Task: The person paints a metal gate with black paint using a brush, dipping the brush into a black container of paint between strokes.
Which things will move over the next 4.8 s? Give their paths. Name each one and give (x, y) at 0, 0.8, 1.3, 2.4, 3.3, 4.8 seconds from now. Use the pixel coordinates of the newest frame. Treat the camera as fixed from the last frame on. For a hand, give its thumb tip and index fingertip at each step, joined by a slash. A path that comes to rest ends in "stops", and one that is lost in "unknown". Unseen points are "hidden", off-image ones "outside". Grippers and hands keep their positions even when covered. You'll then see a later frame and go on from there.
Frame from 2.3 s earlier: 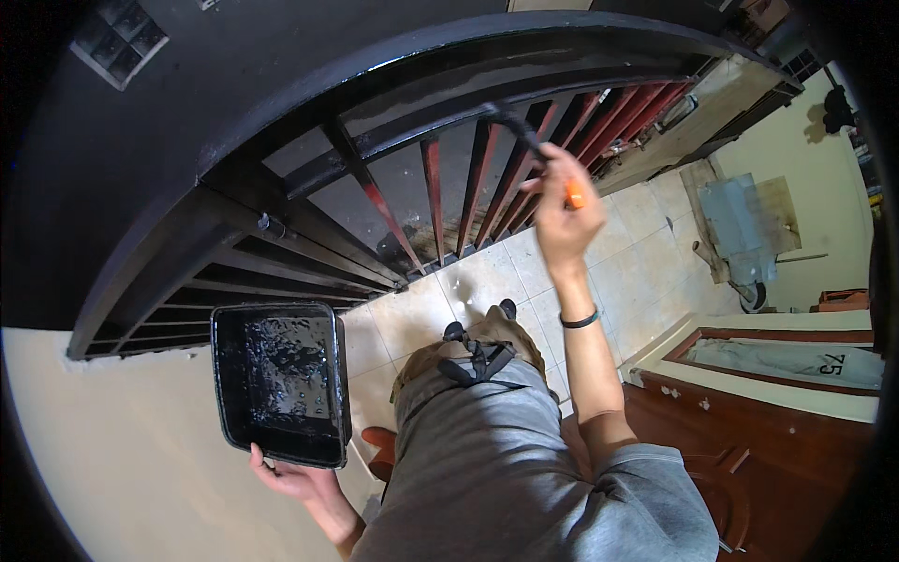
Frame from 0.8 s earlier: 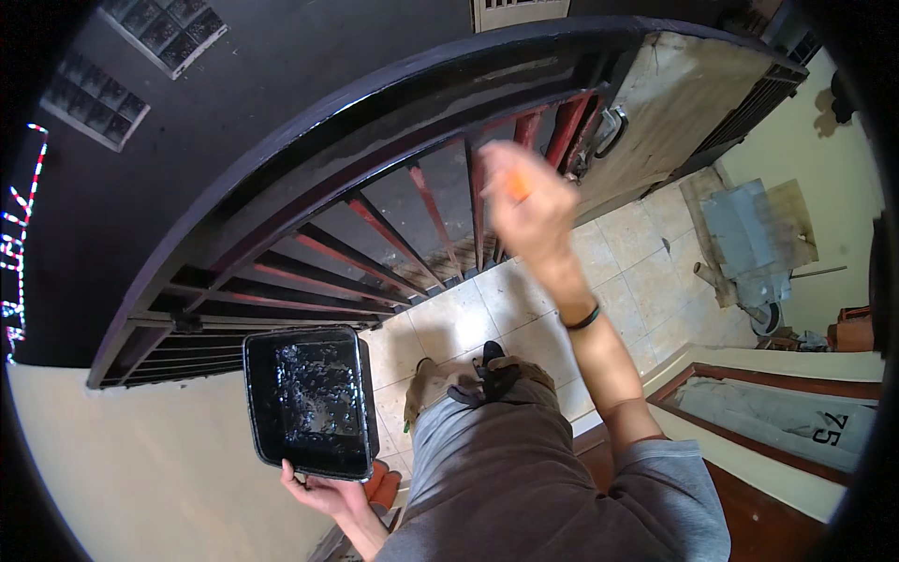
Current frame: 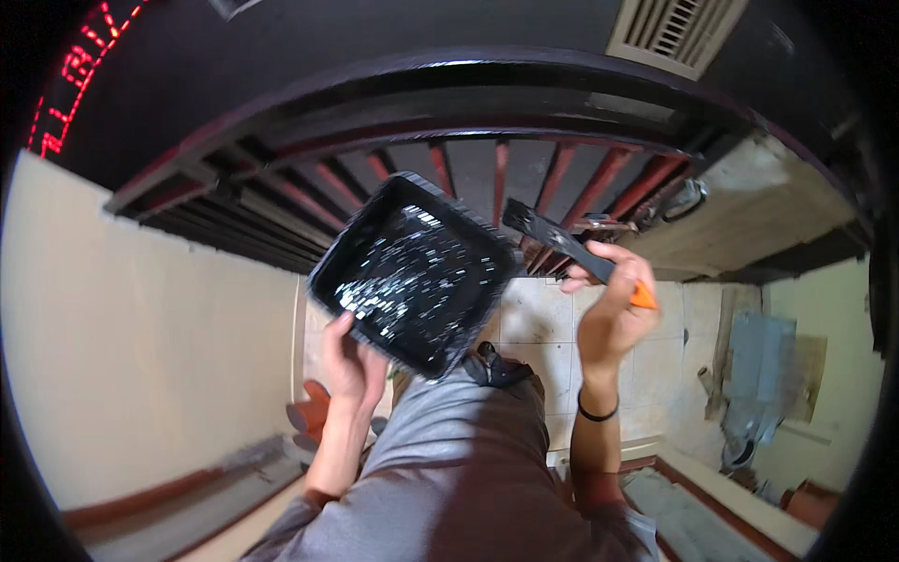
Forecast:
black square paint container: (414, 275) (497, 291) (471, 285) (383, 299) (352, 278) (454, 259)
paintbrush with orange-tipped handle: (579, 253) (590, 269) (601, 278) (608, 208) (644, 207) (679, 202)
left hand: (342, 314)/(369, 288) (426, 316)/(452, 299) (401, 314)/(431, 289) (308, 332)/(335, 308) (276, 297)/(305, 281) (387, 241)/(410, 241)
right hand: (613, 251)/(589, 243) (618, 246)/(600, 259) (649, 280)/(621, 271) (623, 215)/(617, 197) (652, 227)/(644, 206) (693, 228)/(685, 208)

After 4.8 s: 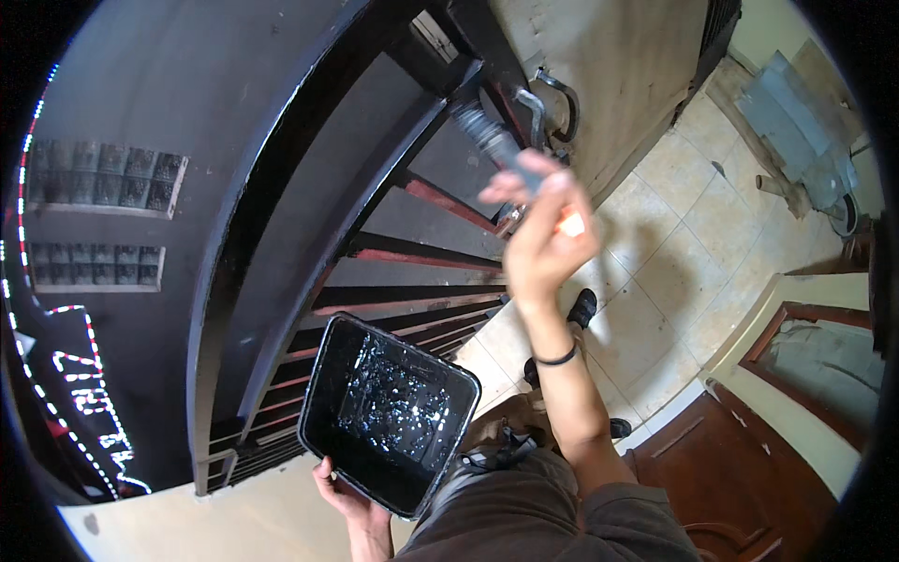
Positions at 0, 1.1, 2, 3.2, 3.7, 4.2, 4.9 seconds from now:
black square paint container: (389, 414) (396, 414) (404, 418) (396, 417) (396, 418) (383, 389) (388, 389)
paintbrush with orange-tipped handle: (515, 166) (432, 163) (421, 272) (487, 172) (519, 74) (454, 200) (428, 354)
left hand: (318, 460)/(345, 432) (321, 462)/(346, 433) (327, 458)/(360, 420) (321, 467)/(349, 439) (326, 472)/(354, 442) (333, 450)/(352, 418) (347, 443)/(367, 406)
right hand: (565, 177)/(534, 159) (402, 180)/(420, 161) (456, 321)/(444, 284) (520, 175)/(499, 166) (538, 62)/(523, 69) (487, 164)/(473, 183) (416, 332)/(431, 344)

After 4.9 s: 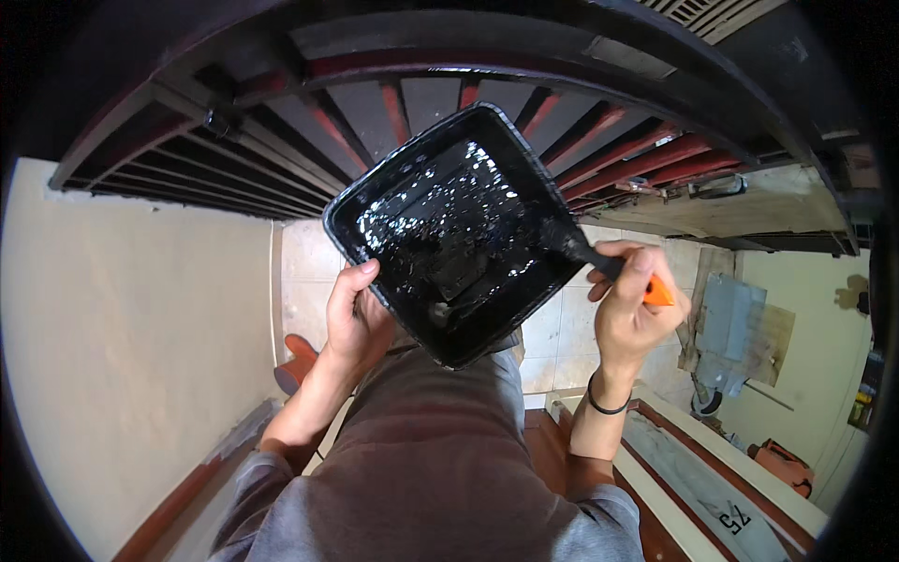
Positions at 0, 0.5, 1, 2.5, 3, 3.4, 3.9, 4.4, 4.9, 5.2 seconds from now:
black square paint container: (455, 235) (449, 234) (395, 244) (364, 258) (370, 249) (414, 239) (454, 246) (420, 249) (415, 250) (410, 248)
paintbrush with orange-tipped handle: (604, 261) (695, 212) (678, 180) (712, 197) (701, 212) (751, 218) (759, 220) (763, 210) (758, 207) (799, 192)
left hand: (360, 259)/(400, 231) (346, 255)/(382, 230) (306, 274)/(338, 248) (285, 292)/(316, 264) (288, 285)/(321, 252) (323, 294)/(358, 251) (377, 309)/(400, 258) (329, 310)/(363, 259) (321, 315)/(353, 260) (314, 311)/(349, 260)
right hand: (628, 246)/(601, 253) (718, 256)/(702, 223) (689, 216)/(680, 189) (716, 220)/(716, 199) (704, 217)/(704, 196) (754, 240)/(757, 222) (761, 229)/(766, 218) (764, 218)/(769, 207) (755, 213)/(764, 202) (788, 205)/(801, 195)

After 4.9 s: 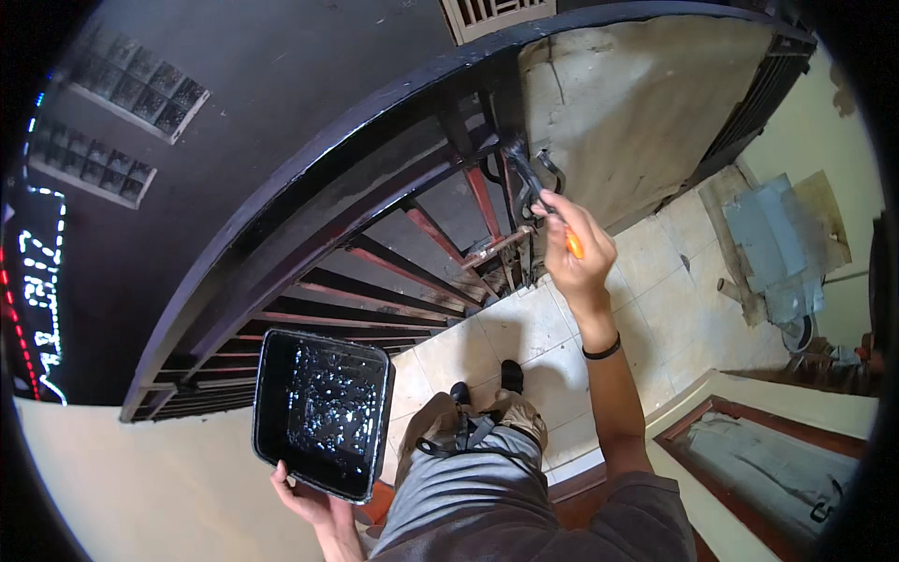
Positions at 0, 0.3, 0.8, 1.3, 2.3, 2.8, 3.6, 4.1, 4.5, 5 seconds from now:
paintbrush with orange-tipped handle: (544, 198) (526, 153) (512, 193) (439, 200) (541, 149) (532, 159) (488, 206) (483, 173) (462, 188) (490, 156)
right hand: (545, 206)/(545, 187) (530, 180)/(531, 153) (516, 215)/(519, 190) (430, 223)/(436, 195) (556, 128)/(536, 135) (576, 162)/(542, 157) (490, 238)/(493, 207) (486, 217)/(484, 187) (470, 224)/(466, 195) (479, 187)/(477, 155)

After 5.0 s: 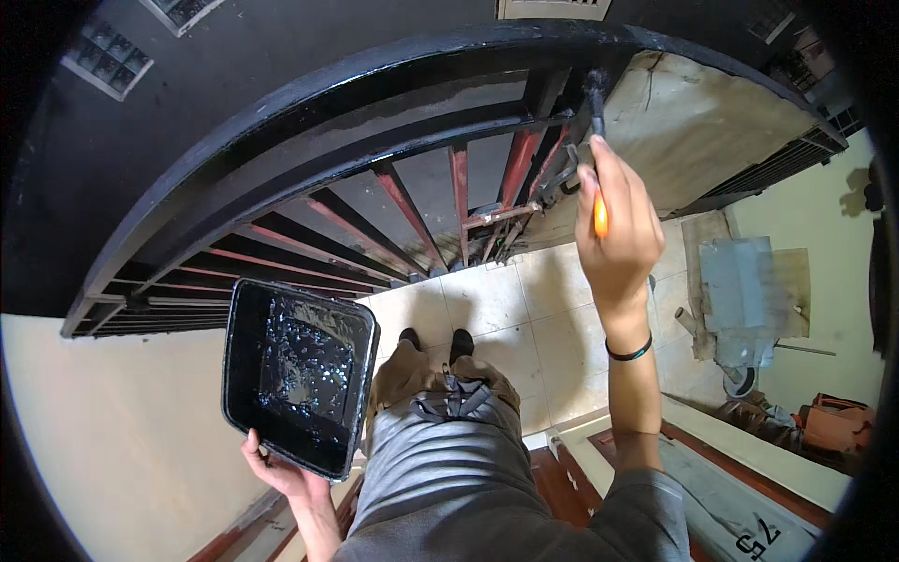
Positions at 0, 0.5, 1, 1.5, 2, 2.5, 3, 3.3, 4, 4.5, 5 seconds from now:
paintbrush with orange-tipped handle: (598, 149) (579, 138) (631, 135) (594, 167) (616, 154) (542, 177) (552, 158) (446, 200) (424, 212) (448, 194) (430, 232)
right hand: (571, 172)/(589, 143) (569, 162)/(583, 123) (613, 160)/(619, 124) (597, 186)/(599, 161) (630, 157)/(624, 140) (547, 200)/(545, 177) (558, 160)/(551, 151) (444, 208)/(446, 190) (448, 199)/(444, 189) (468, 189)/(458, 180) (438, 251)/(438, 232)

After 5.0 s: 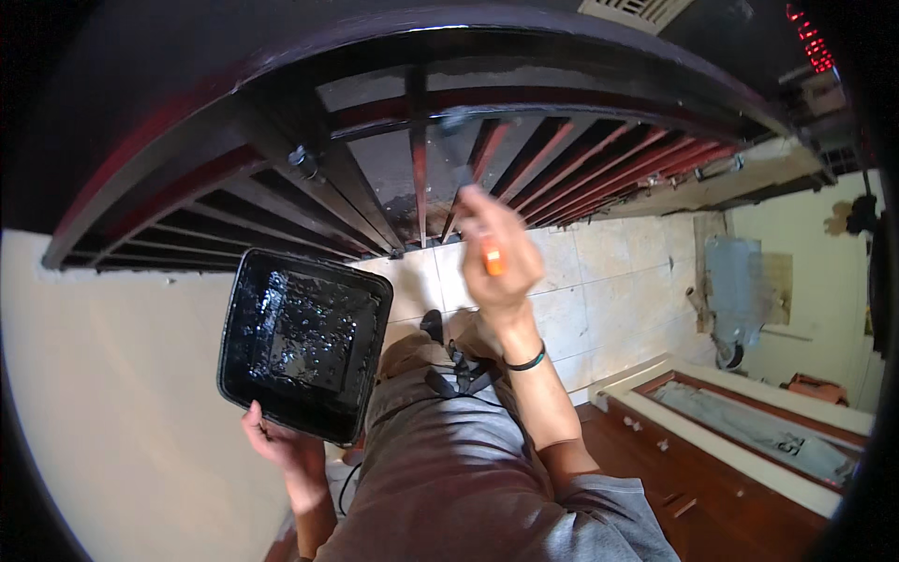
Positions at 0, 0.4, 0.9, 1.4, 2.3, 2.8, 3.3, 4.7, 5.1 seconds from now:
black square paint container: (305, 346) (314, 350) (321, 357) (336, 359) (379, 342) (408, 333) (433, 326) (434, 308) (456, 301)
paintbrush with orange-tipped handle: (469, 194) (493, 221) (547, 197) (558, 179) (648, 197) (665, 183) (670, 196) (693, 192) (737, 199)
left hand: (251, 406)/(270, 369) (246, 403)/(269, 370) (257, 408)/(277, 374) (270, 404)/(291, 373) (310, 387)/(329, 352) (338, 373)/(353, 339) (364, 356)/(377, 324) (369, 331)/(378, 304) (389, 323)/(398, 292)
right hand: (476, 218)/(480, 195) (492, 236)/(503, 215) (531, 215)/(552, 197) (537, 210)/(563, 188) (639, 214)/(648, 201) (657, 200)/(668, 186) (660, 200)/(672, 188) (709, 224)/(692, 200) (740, 225)/(736, 206)

